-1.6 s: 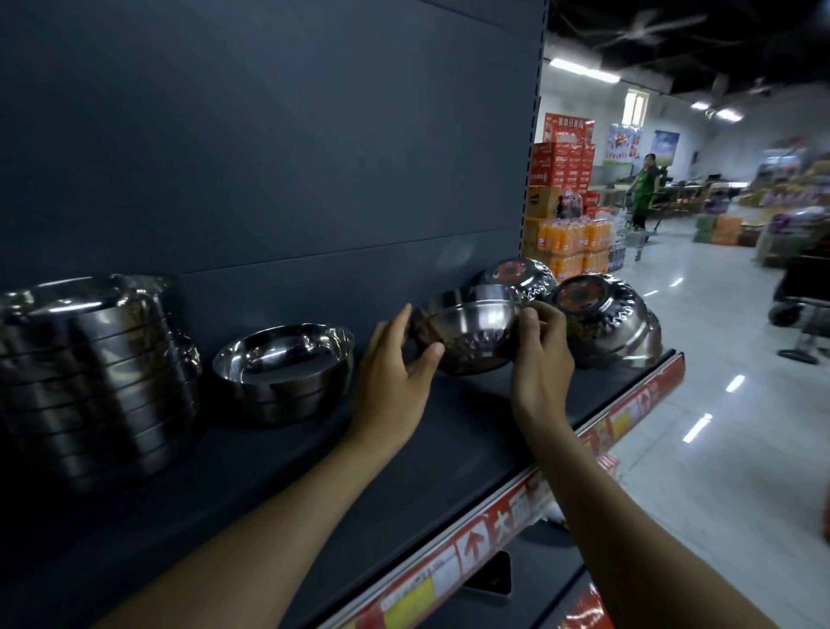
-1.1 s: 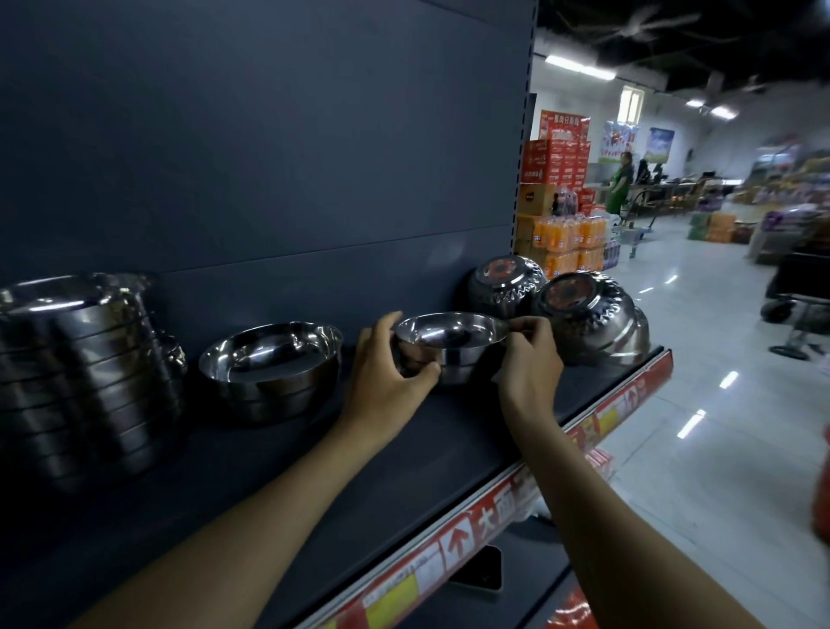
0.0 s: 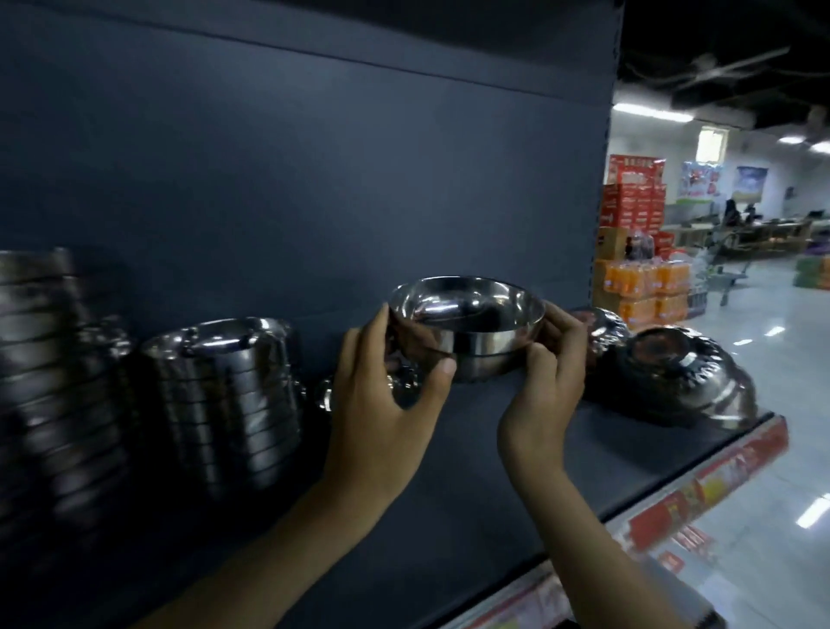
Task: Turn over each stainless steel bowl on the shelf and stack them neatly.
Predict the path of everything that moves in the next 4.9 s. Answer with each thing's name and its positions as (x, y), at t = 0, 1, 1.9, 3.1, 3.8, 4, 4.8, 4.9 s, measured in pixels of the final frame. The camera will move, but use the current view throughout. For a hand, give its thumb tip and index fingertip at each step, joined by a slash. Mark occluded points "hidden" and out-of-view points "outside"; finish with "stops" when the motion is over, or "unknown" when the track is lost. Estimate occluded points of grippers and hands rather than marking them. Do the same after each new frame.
stainless steel bowl: (466, 324) (227, 295) (227, 330) (219, 326) stops
stainless steel bowl: (674, 366) (674, 366) (674, 366) (674, 366) (671, 365) (677, 366) (569, 400) (538, 411)
left hand: (450, 366)/(397, 297) (184, 358)/(123, 285) (219, 404)/(165, 342) (566, 408)/(565, 396) (620, 357)/(615, 364) (628, 359)/(623, 363) (534, 453)/(506, 380) (509, 467)/(480, 381)
right hand: (533, 346)/(533, 306) (245, 329)/(282, 267) (259, 356)/(275, 305) (657, 389)/(669, 359) (709, 384)/(721, 366) (714, 383)/(722, 366) (584, 427)/(642, 377) (554, 456)/(616, 371)

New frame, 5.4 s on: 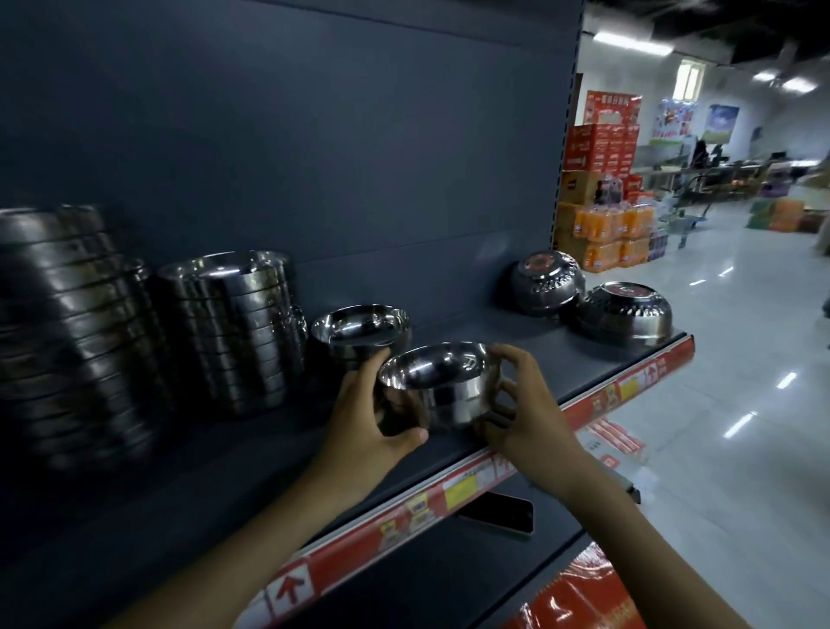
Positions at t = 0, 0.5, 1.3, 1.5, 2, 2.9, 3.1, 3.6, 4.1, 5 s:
stainless steel bowl: (440, 383) (396, 405) (245, 209) (229, 211) (230, 240) (234, 264) (224, 258) stops
stainless steel bowl: (624, 314) (624, 314) (624, 314) (624, 314) (624, 314) (624, 314) (624, 314) (624, 314) (608, 318) (567, 327)
left hand: (427, 434)/(400, 349) (376, 458)/(337, 365) (206, 248)/(114, 191) (193, 271)/(129, 216) (226, 296)/(180, 235) (240, 314)/(198, 264) (261, 332)/(250, 293) (512, 329)/(516, 317) (590, 310)/(586, 298) (555, 314)/(545, 311)
right hand: (479, 422)/(485, 353) (430, 444)/(453, 383) (265, 239)/(310, 186) (257, 227)/(293, 174) (269, 249)/(284, 205) (272, 270)/(281, 232) (291, 283)/(293, 240) (590, 295)/(596, 280) (660, 320)/(673, 306) (624, 313)/(631, 315)

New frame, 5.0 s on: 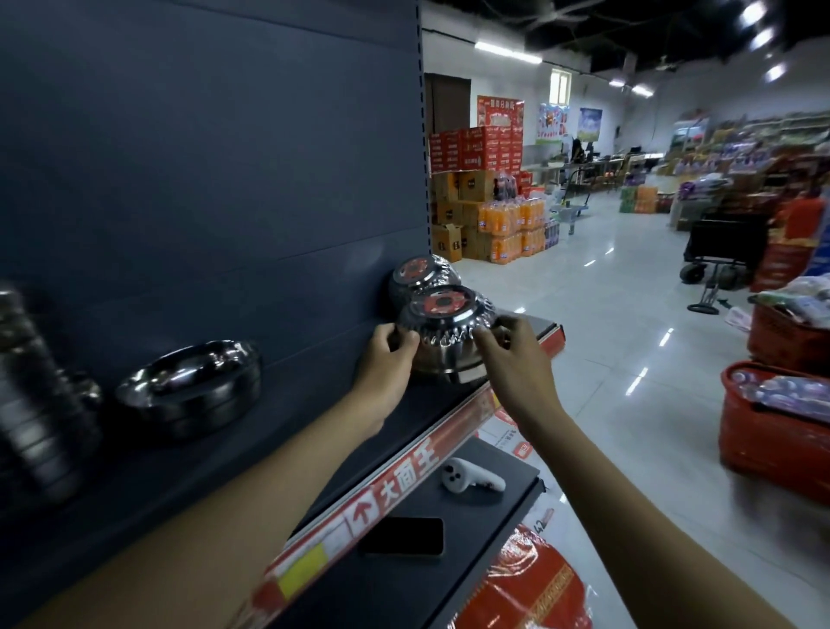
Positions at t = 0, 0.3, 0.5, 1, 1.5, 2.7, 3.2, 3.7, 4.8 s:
stainless steel bowl: (447, 332) (344, 368) (265, 392) (218, 400) (234, 444) (126, 338) (148, 364) (159, 373) (176, 369)
left hand: (412, 328)/(407, 323) (327, 374)/(315, 353) (262, 411)/(243, 373) (220, 448)/(184, 387) (242, 489)/(203, 410) (135, 400)/(89, 337) (167, 414)/(123, 352) (168, 438)/(151, 392) (385, 311)/(378, 293)
right hand: (475, 320)/(486, 320) (390, 351)/(420, 353) (334, 390)/(368, 371) (316, 449)/(353, 358) (330, 466)/(345, 381) (245, 339)/(235, 296) (238, 359)/(219, 326) (229, 387)/(212, 345) (449, 306)/(466, 287)

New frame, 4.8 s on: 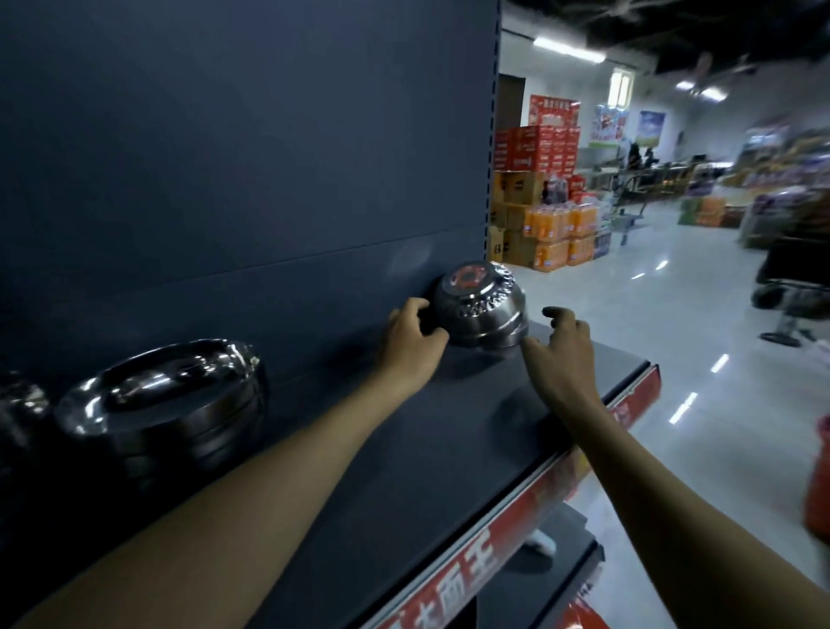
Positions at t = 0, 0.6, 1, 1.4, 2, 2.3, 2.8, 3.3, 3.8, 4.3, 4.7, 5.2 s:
stainless steel bowl: (479, 300) (479, 297) (473, 286) (445, 335) (356, 462) (341, 490) (332, 500) (280, 448) (161, 330) (186, 366) (192, 366) (181, 357)
left hand: (439, 330)/(430, 306) (448, 298)/(453, 308) (439, 293)/(429, 291) (408, 375)/(378, 342) (284, 556)/(233, 428) (264, 589)/(233, 491) outside/(215, 470) (184, 567)/(130, 453) (63, 450)/(8, 356) (137, 479)/(105, 402) (157, 479)/(109, 400) (287, 466)/(296, 405)
right hand: (521, 332)/(542, 308) (511, 321)/(512, 297) (506, 292)/(519, 275) (474, 340)/(519, 317) (406, 548)/(442, 375) (381, 594)/(408, 429) (348, 627)/(409, 459) (251, 607)/(368, 450) (158, 339)/(225, 275) (230, 357)/(240, 321) (226, 363)/(247, 325) (330, 341)/(349, 315)

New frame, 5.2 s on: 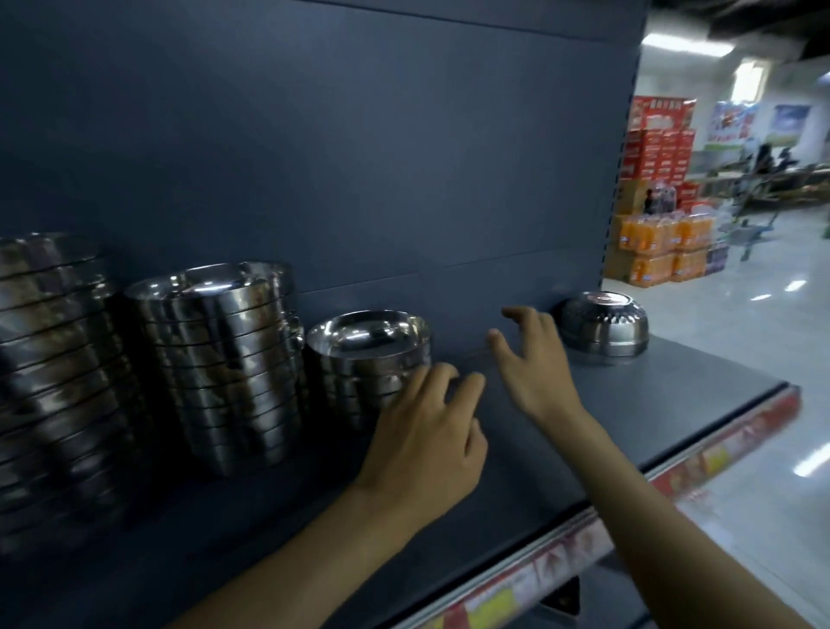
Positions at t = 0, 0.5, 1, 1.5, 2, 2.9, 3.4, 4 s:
stainless steel bowl: (604, 324) (604, 324) (611, 323) (614, 327) (599, 334) (533, 409) (524, 435) (522, 401)
left hand: (472, 421)/(477, 378) (567, 344)/(564, 327) (579, 312)/(562, 304) (581, 308)/(574, 314) (570, 330)/(552, 324) (503, 456)/(466, 371) (487, 479)/(472, 387) (491, 441)/(453, 372)
right hand: (491, 334)/(502, 315) (637, 349)/(659, 334) (639, 347)/(646, 325) (648, 351)/(645, 335) (648, 339)/(644, 328) (563, 473)/(616, 364) (572, 500)/(600, 411) (569, 460)/(625, 388)

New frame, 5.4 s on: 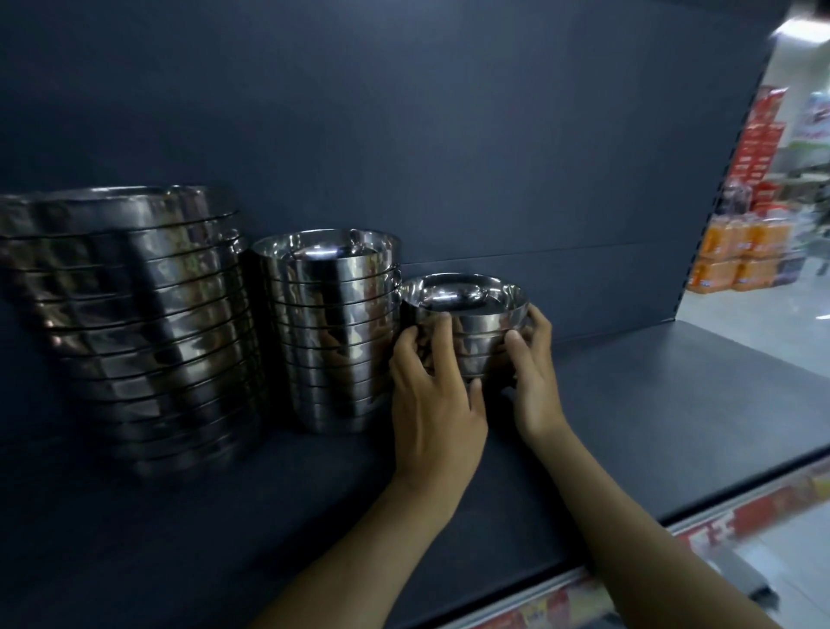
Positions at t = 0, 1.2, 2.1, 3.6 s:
left hand: (478, 385)/(442, 319) (324, 415)/(302, 341) (140, 449)/(38, 348) (344, 455)/(338, 460)
right hand: (508, 330)/(518, 300) (356, 403)/(393, 326) (225, 399)/(258, 312) (478, 377)/(514, 342)

